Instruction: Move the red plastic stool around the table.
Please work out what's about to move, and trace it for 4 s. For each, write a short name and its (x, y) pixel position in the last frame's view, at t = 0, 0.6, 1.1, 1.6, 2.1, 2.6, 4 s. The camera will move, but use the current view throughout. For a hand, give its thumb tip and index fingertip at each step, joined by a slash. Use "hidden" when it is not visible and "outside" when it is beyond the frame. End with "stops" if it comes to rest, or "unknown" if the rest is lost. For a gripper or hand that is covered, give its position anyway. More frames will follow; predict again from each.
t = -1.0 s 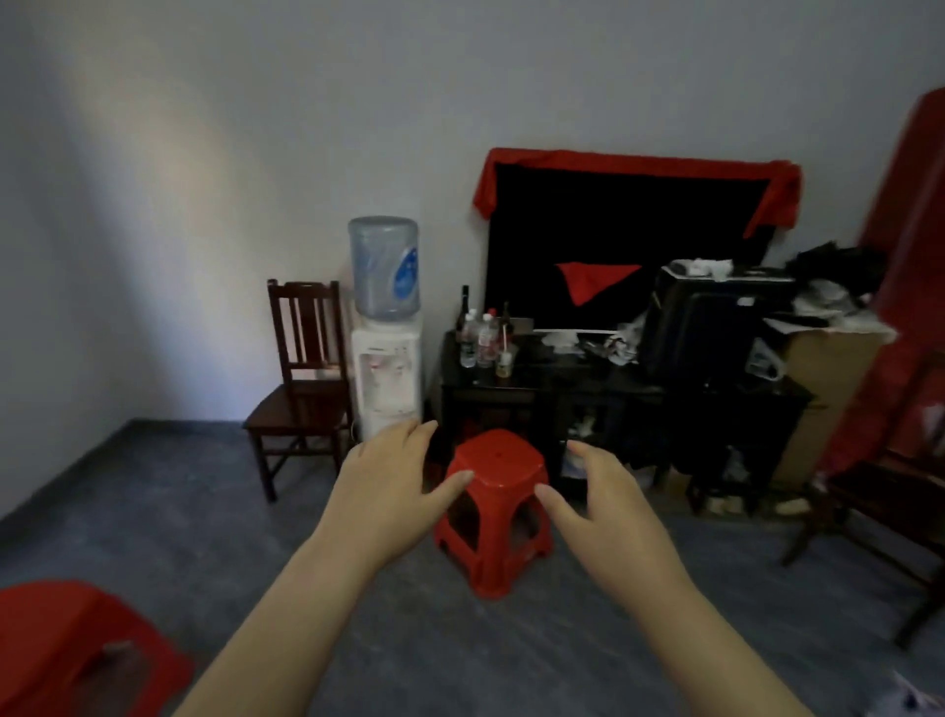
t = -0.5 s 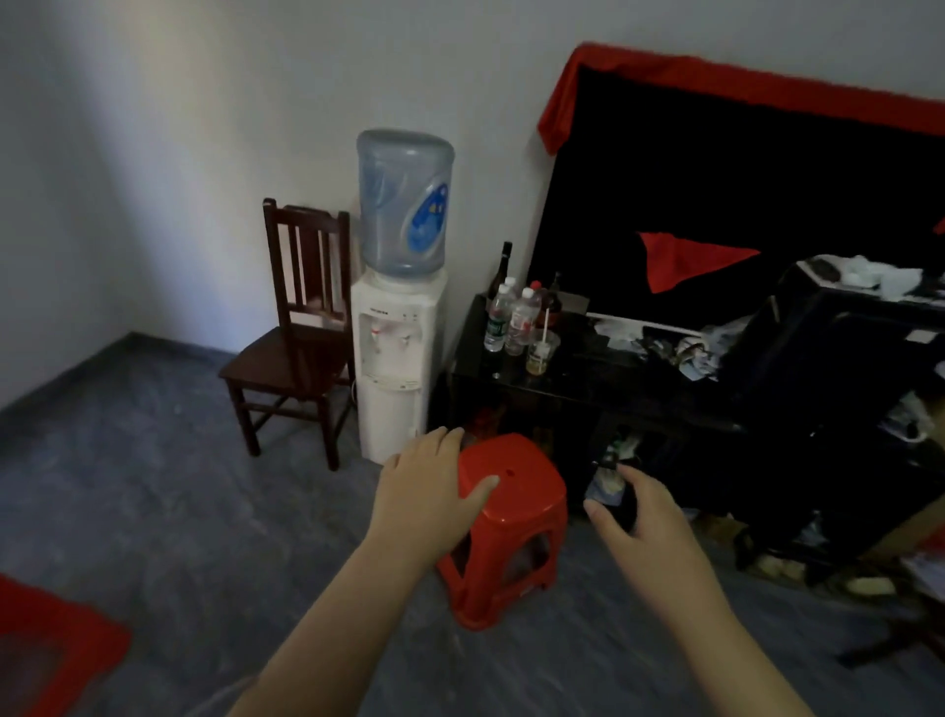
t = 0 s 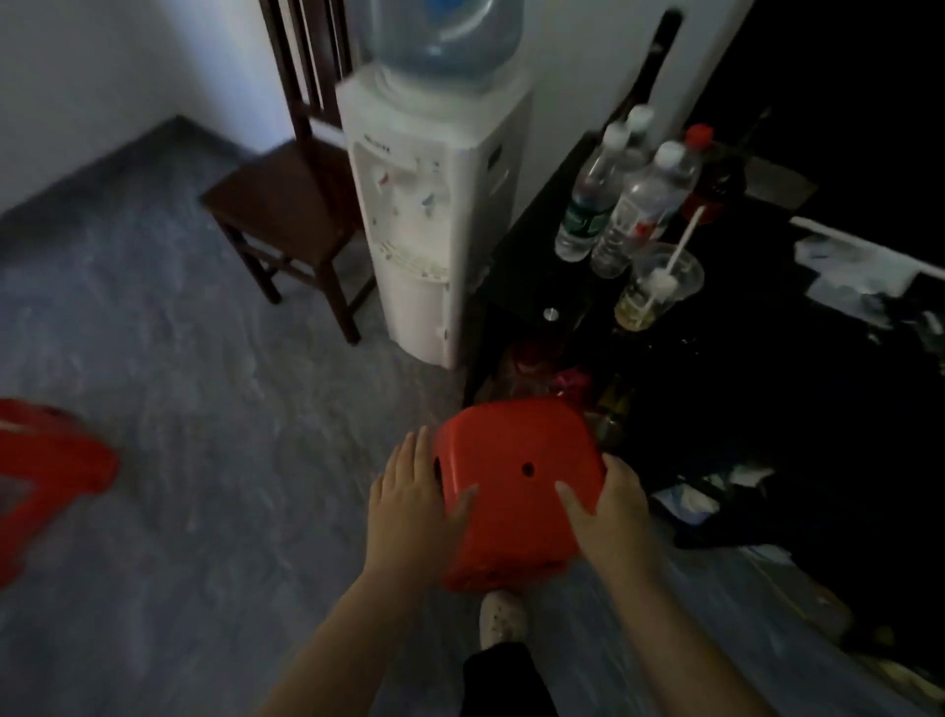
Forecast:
red plastic stool: (520, 485) (526, 494) (506, 494) (148, 688) hidden hidden hidden
left hand: (477, 474)/(419, 422) (496, 466)/(445, 453) (451, 481)/(401, 479) outside unknown
right hand: (556, 481)/(599, 455) (562, 452)/(598, 439) (518, 451)/(542, 438) outside/(157, 619) unknown

